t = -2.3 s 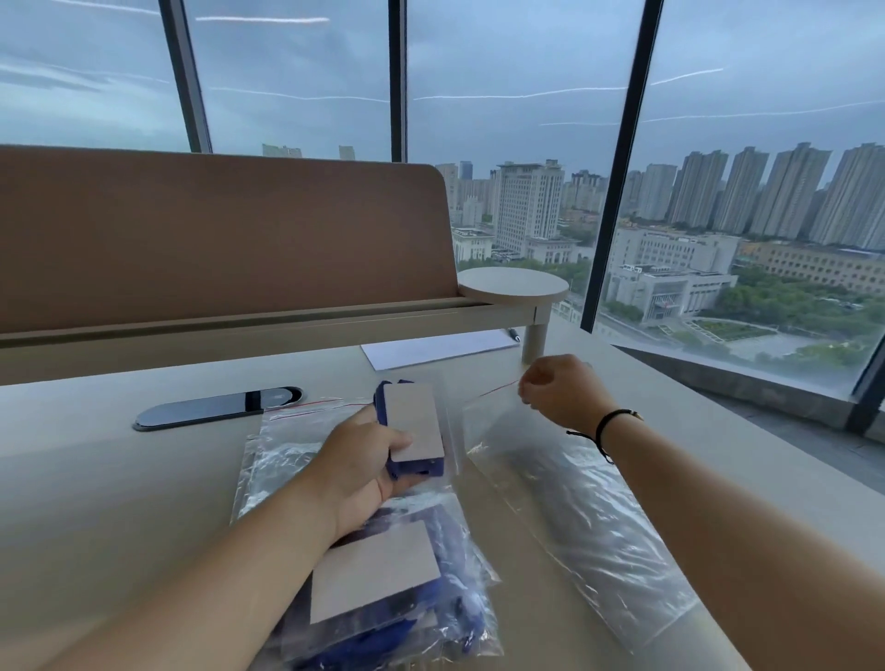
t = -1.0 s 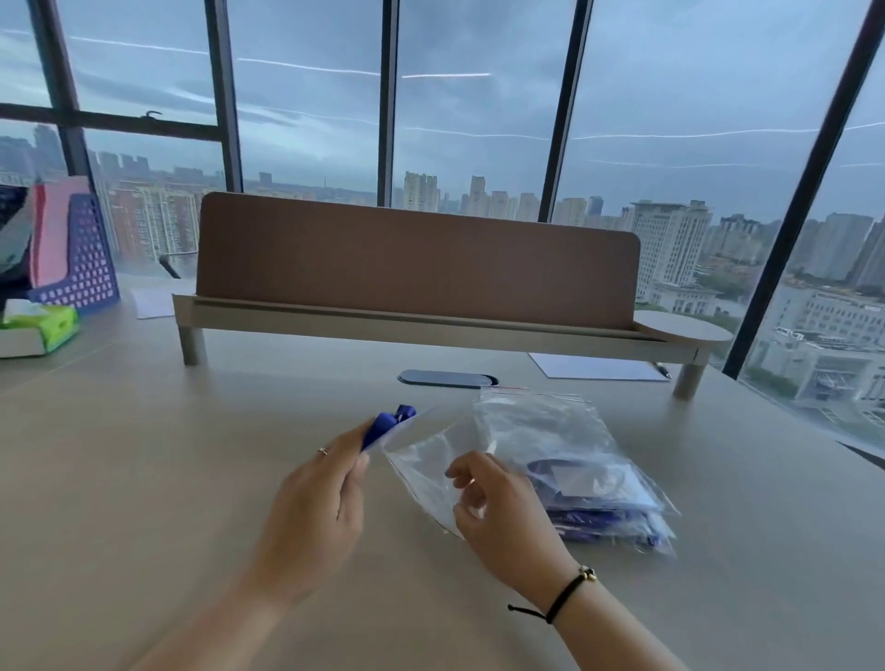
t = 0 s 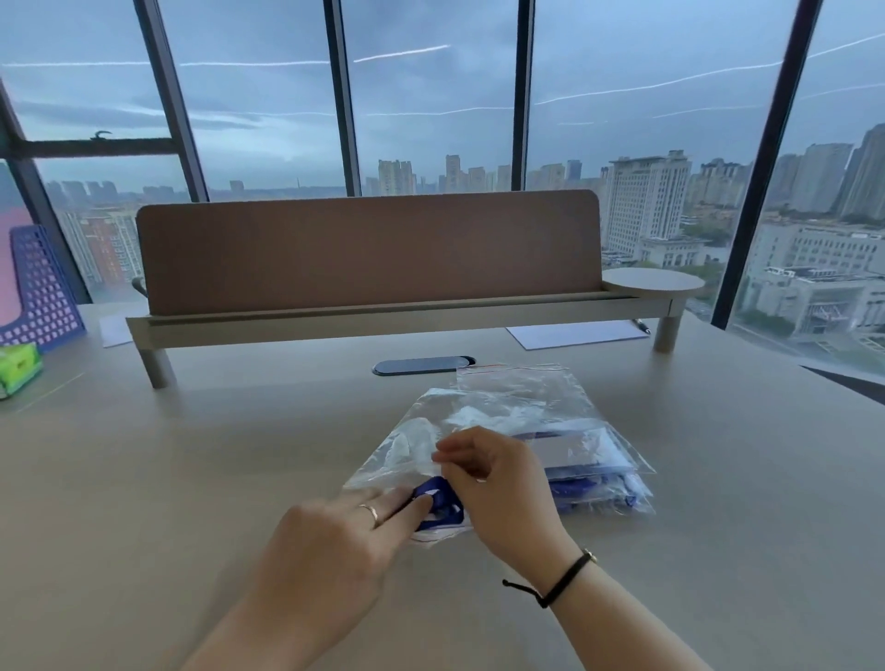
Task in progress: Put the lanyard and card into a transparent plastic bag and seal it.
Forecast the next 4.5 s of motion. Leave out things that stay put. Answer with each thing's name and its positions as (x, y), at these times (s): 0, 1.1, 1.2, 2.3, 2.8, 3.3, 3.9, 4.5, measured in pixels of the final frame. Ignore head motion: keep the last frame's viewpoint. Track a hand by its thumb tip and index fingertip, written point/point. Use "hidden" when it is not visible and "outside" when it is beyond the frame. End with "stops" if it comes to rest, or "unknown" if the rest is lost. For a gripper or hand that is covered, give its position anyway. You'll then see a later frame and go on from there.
blue lanyard with card: (436, 504) (392, 476) (385, 478) (376, 550) (466, 580) (555, 485) (546, 479) (543, 485)
transparent zip bag: (415, 457) (402, 458) (395, 459) (405, 400) (457, 450) (546, 361) (540, 418) (536, 443)
left hand: (369, 532)/(425, 511) (353, 567)/(338, 537) (304, 532)/(319, 535) (270, 202)/(263, 161) (337, 296)/(338, 305) (438, 212)/(436, 223) (473, 311)/(473, 318) (476, 364)/(460, 378)
right hand: (448, 466)/(436, 449) (470, 480)/(448, 476) (466, 485)/(445, 483) (526, 212)/(535, 198) (571, 286)/(573, 261) (658, 193)/(661, 168) (580, 309)/(579, 296) (553, 367)/(559, 359)

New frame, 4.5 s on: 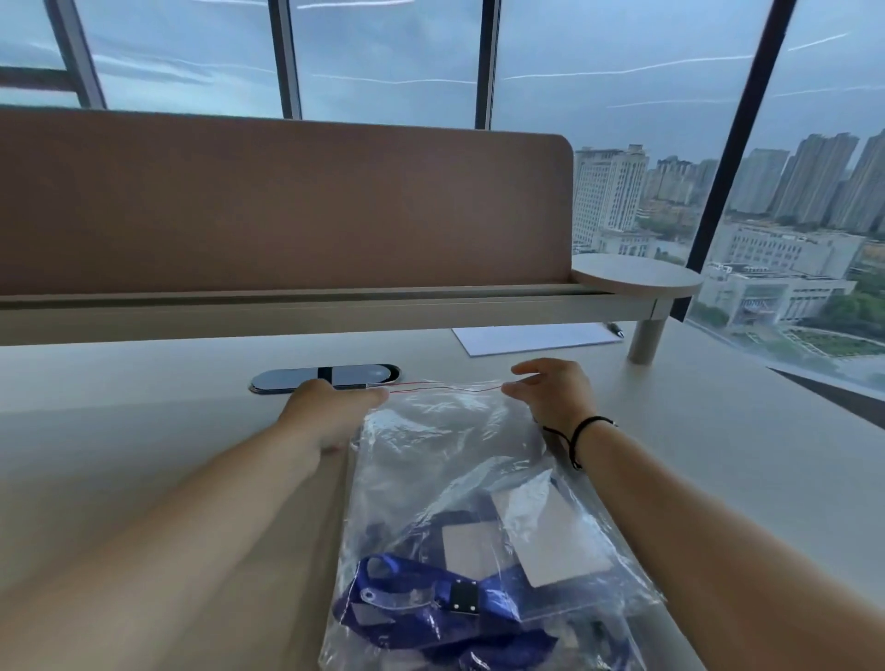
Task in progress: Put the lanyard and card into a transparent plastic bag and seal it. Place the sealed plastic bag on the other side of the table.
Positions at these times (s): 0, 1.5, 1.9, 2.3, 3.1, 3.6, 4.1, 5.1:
blue lanyard with card: (477, 574) (492, 628) outside hidden hidden hidden hidden hidden
transparent zip bag: (470, 505) (486, 546) (553, 610) hidden hidden hidden hidden hidden
stack of bagged lanyards: (477, 553) (488, 564) outside hidden hidden hidden hidden hidden
left hand: (385, 387)/(360, 409) (408, 397)/(419, 401) (340, 329)/(360, 341) unknown
right hand: (502, 387)/(510, 375) (567, 406)/(557, 411) (826, 373)/(753, 381) unknown

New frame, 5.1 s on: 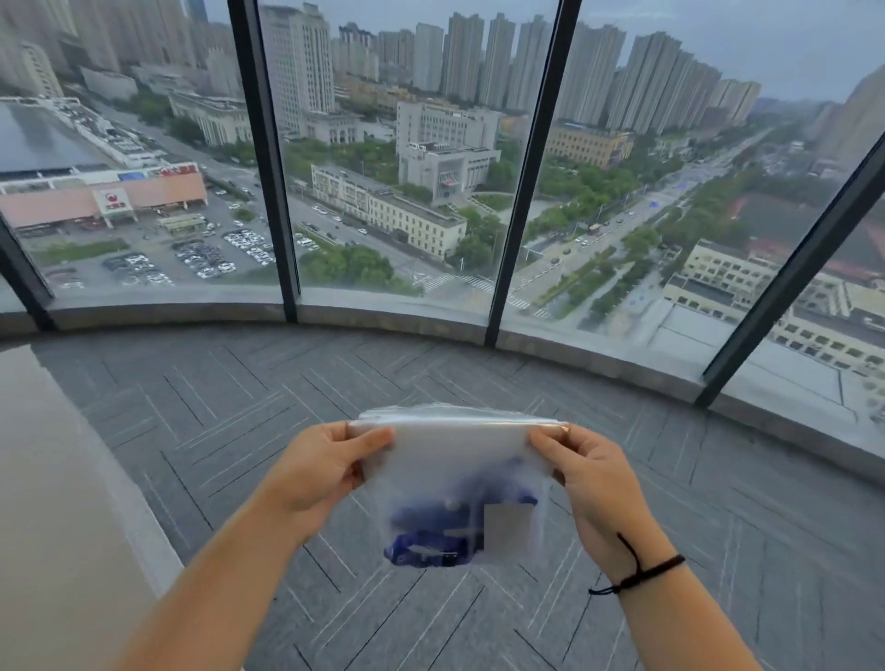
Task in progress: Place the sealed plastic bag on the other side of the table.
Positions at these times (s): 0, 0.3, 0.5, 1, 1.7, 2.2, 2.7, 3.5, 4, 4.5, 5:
blue lanyard with card: (463, 540) (423, 402) (396, 353) (297, 256) (164, 201) (91, 182) outside outside outside outside outside
transparent zip bag: (459, 487) (421, 369) (390, 327) (286, 241) (150, 191) (68, 174) outside outside outside outside outside
stack of bagged lanyards: (459, 495) (422, 374) (391, 331) (288, 244) (152, 193) (72, 176) outside outside outside outside outside
left hand: (391, 438)/(394, 439) (361, 331)/(375, 341) (333, 300)/(345, 305) (232, 235)/(239, 238) (100, 188)/(107, 190) (26, 171)/(34, 181) outside outside outside outside outside
right hand: (533, 436)/(524, 444) (476, 338)/(469, 343) (429, 292)/(424, 298) (308, 216)/(305, 219) (165, 173)/(163, 176) (71, 158)/(71, 163) outside outside outside outside outside

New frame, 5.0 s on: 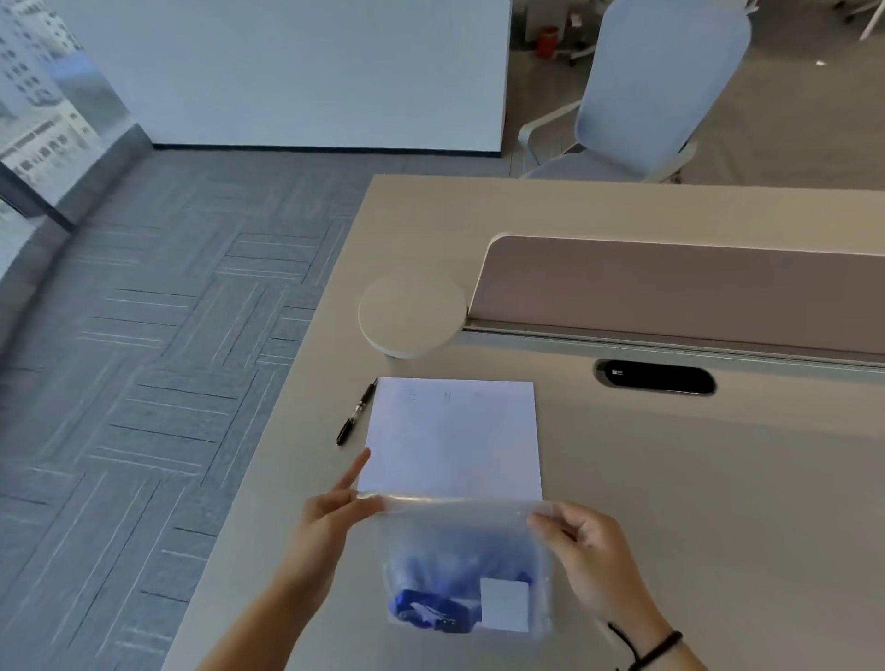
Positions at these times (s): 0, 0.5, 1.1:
blue lanyard with card: (462, 607) (462, 548) (462, 523)
transparent zip bag: (463, 564) (465, 505) (468, 493)
stack of bagged lanyards: (463, 571) (465, 520) (469, 509)
left hand: (388, 503)/(388, 516) (413, 451)/(407, 443) (416, 429)/(406, 412)
right hand: (527, 517)/(519, 521) (515, 434)/(514, 437) (515, 433)/(520, 434)

